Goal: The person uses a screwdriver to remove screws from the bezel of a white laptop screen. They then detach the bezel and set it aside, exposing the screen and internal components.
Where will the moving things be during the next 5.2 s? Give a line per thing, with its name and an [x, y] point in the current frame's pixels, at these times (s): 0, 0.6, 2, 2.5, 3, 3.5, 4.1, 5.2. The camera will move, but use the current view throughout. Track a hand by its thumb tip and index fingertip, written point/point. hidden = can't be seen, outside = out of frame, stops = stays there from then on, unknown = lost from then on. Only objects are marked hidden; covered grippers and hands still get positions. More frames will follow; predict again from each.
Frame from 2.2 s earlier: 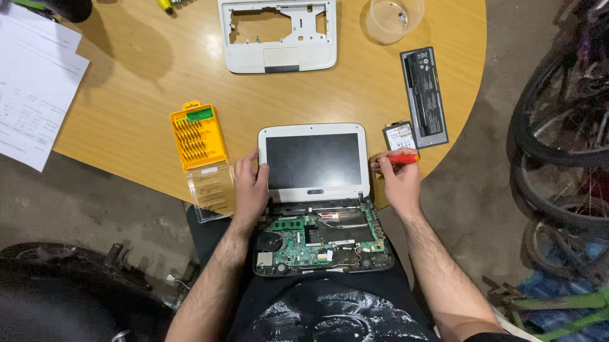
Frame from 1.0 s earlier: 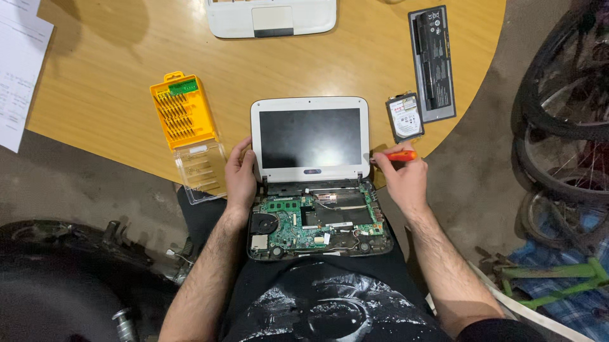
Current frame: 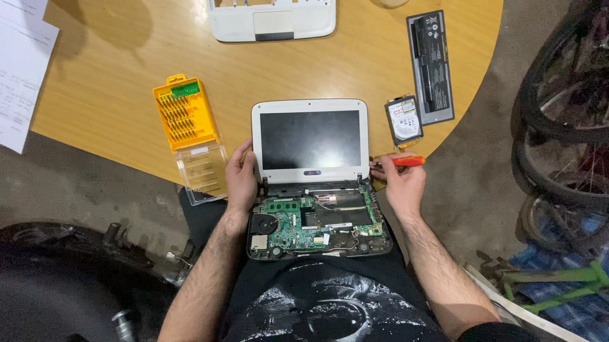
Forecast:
orange-handled screwdriver: [402, 162] [390, 166] [403, 121] [394, 102] [390, 100] [390, 93] [385, 86] [395, 89]
left hand: [250, 153]/[251, 137] [248, 153]/[248, 137] [248, 152]/[248, 137] [250, 154]/[250, 138] [251, 154]/[251, 138] [250, 151]/[250, 135] [267, 156]/[250, 134] [310, 117]/[304, 97]
right hand: [383, 156]/[387, 158] [372, 162]/[380, 162] [384, 120]/[392, 117] [377, 101]/[385, 98] [366, 104]/[376, 99] [371, 99]/[378, 95] [369, 95]/[383, 80] [378, 92]/[395, 79]

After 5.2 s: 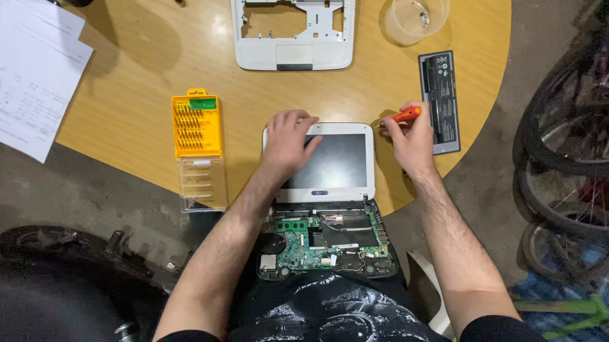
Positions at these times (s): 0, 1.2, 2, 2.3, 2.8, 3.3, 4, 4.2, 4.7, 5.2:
orange-handled screwdriver: [402, 117] [398, 117] [391, 122] [395, 128] [384, 124] [400, 123] [395, 119] [344, 110] [287, 101] [286, 98]
left hand: [320, 138]/[316, 119] [354, 135]/[357, 124] [356, 136]/[358, 125] [356, 136]/[358, 124] [355, 135]/[358, 124] [356, 135]/[358, 124] [297, 136]/[288, 109] [271, 142]/[258, 122] [266, 138]/[268, 129] [267, 138]/[268, 130]
right hand: [386, 119]/[402, 108] [387, 119]/[401, 108] [376, 126]/[388, 118] [380, 127]/[395, 121] [373, 128]/[386, 124] [379, 125]/[394, 120] [379, 122]/[395, 109] [329, 118]/[337, 103] [278, 116]/[284, 93] [278, 116]/[281, 93]

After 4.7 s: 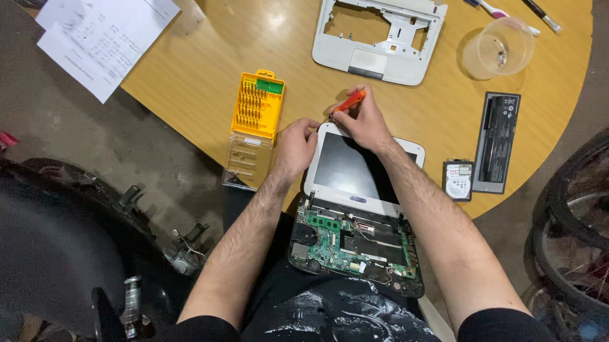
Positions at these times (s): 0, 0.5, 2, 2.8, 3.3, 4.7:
right hand: [335, 116]/[347, 95] [334, 116]/[344, 95] [331, 107]/[335, 99] [328, 117]/[340, 108] [329, 117]/[340, 110] [341, 109]/[349, 105]

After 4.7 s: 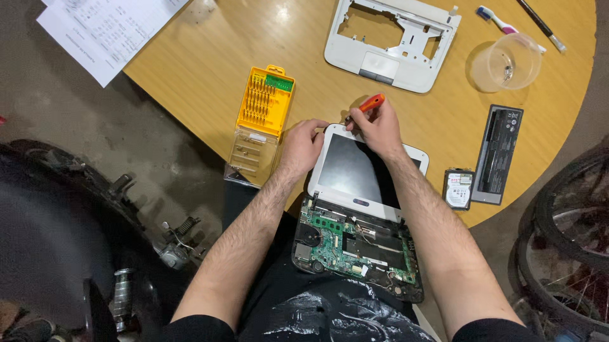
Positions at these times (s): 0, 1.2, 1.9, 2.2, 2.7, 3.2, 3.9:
orange-handled screwdriver: [366, 106] [345, 94] [364, 103] [362, 103] [363, 103] [357, 104] [374, 107]
right hand: [351, 109]/[360, 106] [333, 110]/[341, 87] [347, 110]/[360, 97] [348, 110]/[360, 97] [346, 110]/[360, 96] [343, 112]/[358, 97] [360, 112]/[373, 100]

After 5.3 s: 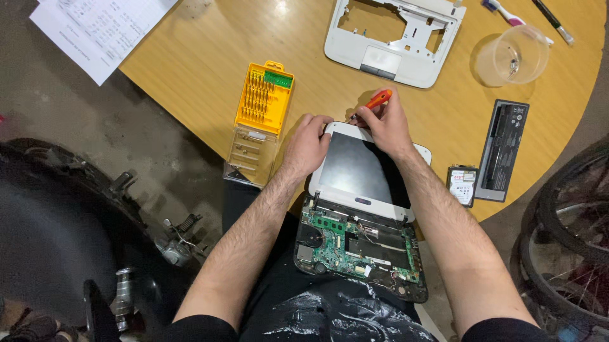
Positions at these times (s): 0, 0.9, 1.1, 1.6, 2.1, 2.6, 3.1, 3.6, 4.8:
orange-handled screwdriver: [374, 103] [368, 99] [363, 97] [359, 101] [360, 101] [347, 93] [349, 101] [345, 110] [328, 108]
left hand: [328, 135]/[331, 121] [328, 137]/[332, 123] [327, 138]/[331, 124] [329, 142]/[327, 124] [326, 140]/[325, 126] [320, 142]/[321, 141] [319, 142]/[320, 141] [320, 143]/[321, 142] [319, 144]/[318, 153]
right hand: [358, 108]/[371, 95] [350, 106]/[369, 97] [347, 110]/[365, 91] [343, 106]/[357, 95] [343, 108]/[356, 94] [331, 109]/[339, 92] [330, 115]/[342, 97] [336, 121]/[345, 98] [322, 124]/[321, 106]

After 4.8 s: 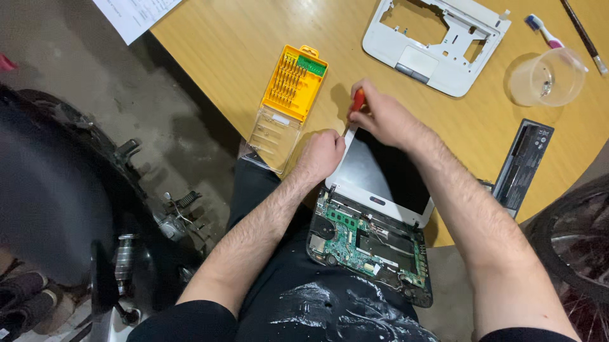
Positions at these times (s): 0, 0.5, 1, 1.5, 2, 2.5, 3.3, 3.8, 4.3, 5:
orange-handled screwdriver: [358, 103] [385, 92] [499, 125] [456, 197] [450, 199] [416, 124] [409, 120] [403, 114] [399, 123] [429, 126]
white laptop with exposed motherboard: [375, 208] [375, 210] [376, 207] [373, 210] [364, 214] [362, 216] [359, 215] [361, 215] [359, 214] [365, 214]
left hand: [342, 137]/[338, 147] [340, 137]/[338, 147] [346, 141]/[343, 138] [385, 141]/[390, 129] [365, 134]/[363, 131] [369, 131]/[362, 124] [362, 130]/[356, 124] [362, 130]/[356, 124] [361, 130]/[355, 123] [380, 153]/[382, 137]
right hand: [349, 118]/[352, 99] [371, 101]/[382, 82] [480, 124]/[492, 118] [456, 194]/[453, 190] [446, 196]/[445, 193] [402, 130]/[418, 117] [392, 127]/[405, 115] [383, 127]/[401, 115] [382, 130]/[399, 122] [413, 128]/[426, 120]

